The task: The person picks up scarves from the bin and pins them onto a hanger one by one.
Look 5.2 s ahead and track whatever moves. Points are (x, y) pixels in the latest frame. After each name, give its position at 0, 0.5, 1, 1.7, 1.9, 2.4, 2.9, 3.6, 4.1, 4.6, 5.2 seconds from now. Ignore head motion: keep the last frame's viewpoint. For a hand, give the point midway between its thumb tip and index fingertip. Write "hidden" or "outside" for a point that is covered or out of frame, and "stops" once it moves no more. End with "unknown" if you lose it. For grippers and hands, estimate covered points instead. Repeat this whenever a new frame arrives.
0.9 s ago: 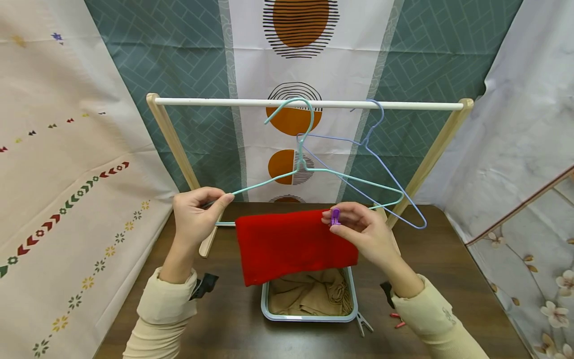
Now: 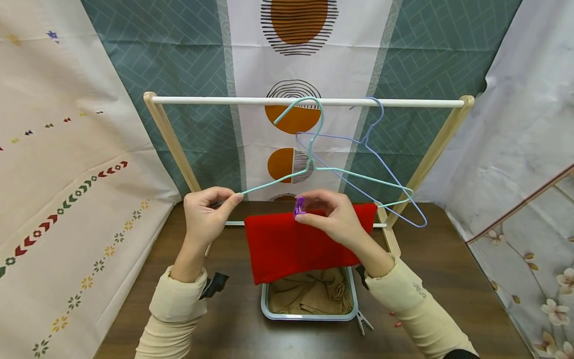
mint green hanger: (310, 171) (317, 171) (319, 172) (324, 172) (323, 173) (324, 176) (324, 177) (320, 177) (316, 176) (311, 176) (309, 174)
red scarf: (309, 242) (314, 244) (316, 245) (317, 247) (319, 246) (320, 248) (319, 246) (315, 246) (312, 247) (310, 246) (308, 244)
purple clothespin: (300, 207) (278, 214) (260, 218) (257, 226) (259, 226) (260, 225) (260, 224) (256, 224) (254, 225) (250, 225) (248, 223)
left hand: (235, 198) (241, 198) (242, 199) (245, 198) (246, 200) (248, 202) (248, 203) (245, 204) (241, 204) (237, 205) (235, 203)
right hand: (295, 209) (275, 209) (253, 210) (251, 219) (252, 219) (253, 220) (258, 218) (278, 225) (301, 239) (323, 247) (352, 253)

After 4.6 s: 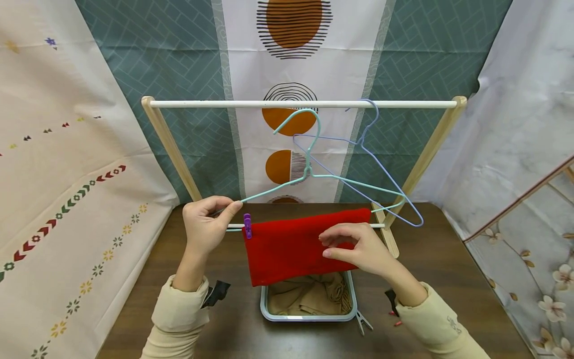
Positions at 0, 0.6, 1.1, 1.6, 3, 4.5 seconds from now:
right hand: (320, 248) (349, 253) (368, 254) (380, 257) (396, 272) (397, 277)

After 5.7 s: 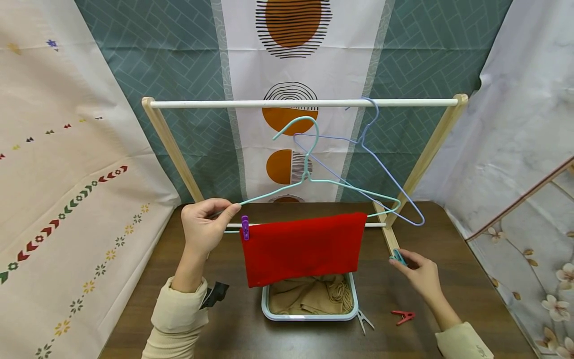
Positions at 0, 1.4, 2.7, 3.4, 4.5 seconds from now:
mint green hanger: (306, 182) hidden (308, 191) stops
teal clothespin: (399, 258) (387, 249) (373, 229) (358, 227) (366, 220)
right hand: (393, 258) (384, 244) (375, 228) (356, 222) (368, 220)

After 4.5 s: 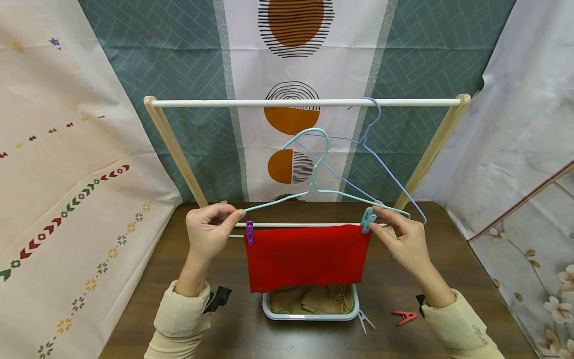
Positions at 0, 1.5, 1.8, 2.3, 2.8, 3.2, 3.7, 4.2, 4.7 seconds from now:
purple clothespin: (249, 233) (248, 236) (248, 236) (249, 235) (250, 230) (255, 225) (257, 221) (258, 216) (255, 215)
teal clothespin: (368, 220) (367, 228) (369, 230) (373, 232) (375, 234) (377, 234) (377, 233) (375, 232) (372, 230)
left hand: (237, 215) (237, 217) (237, 217) (240, 217) (239, 211) (217, 208) (194, 203) (176, 182) (171, 163)
right hand: (370, 221) (387, 224) (387, 229) (394, 232) (399, 234) (402, 234) (402, 234) (400, 234) (397, 234)

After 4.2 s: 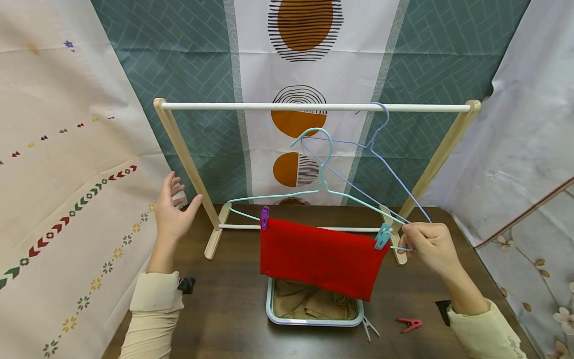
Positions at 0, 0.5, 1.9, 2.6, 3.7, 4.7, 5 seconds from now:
mint green hanger: (323, 191) (320, 192) (301, 161) (267, 139) (237, 143) (232, 152) (232, 152)
red scarf: (321, 258) (317, 256) (301, 231) (273, 213) (249, 201) (246, 206) (245, 208)
purple clothespin: (265, 218) (261, 218) (250, 187) (231, 166) (218, 161) (216, 167) (216, 168)
teal clothespin: (383, 236) (379, 235) (358, 212) (316, 193) (276, 187) (272, 197) (271, 199)
left hand: (184, 183) (178, 164) (180, 157) stops
right hand: (408, 239) (405, 239) (381, 217) (334, 196) (287, 192) (282, 203) (291, 206)

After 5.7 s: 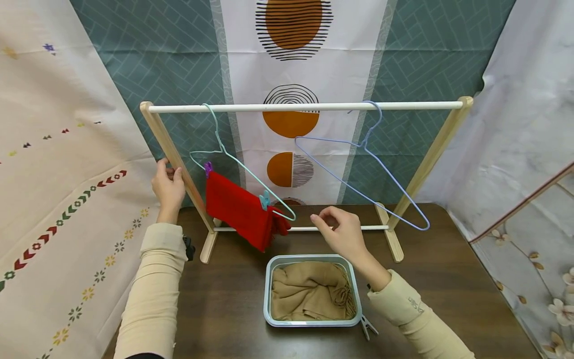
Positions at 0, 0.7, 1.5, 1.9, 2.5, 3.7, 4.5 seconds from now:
left hand: (171, 162) (170, 162) (170, 162) (172, 165) (176, 187) (225, 212) (260, 238)
right hand: (313, 221) (346, 229) (384, 225) (403, 211) (410, 205) (362, 259) (349, 277)

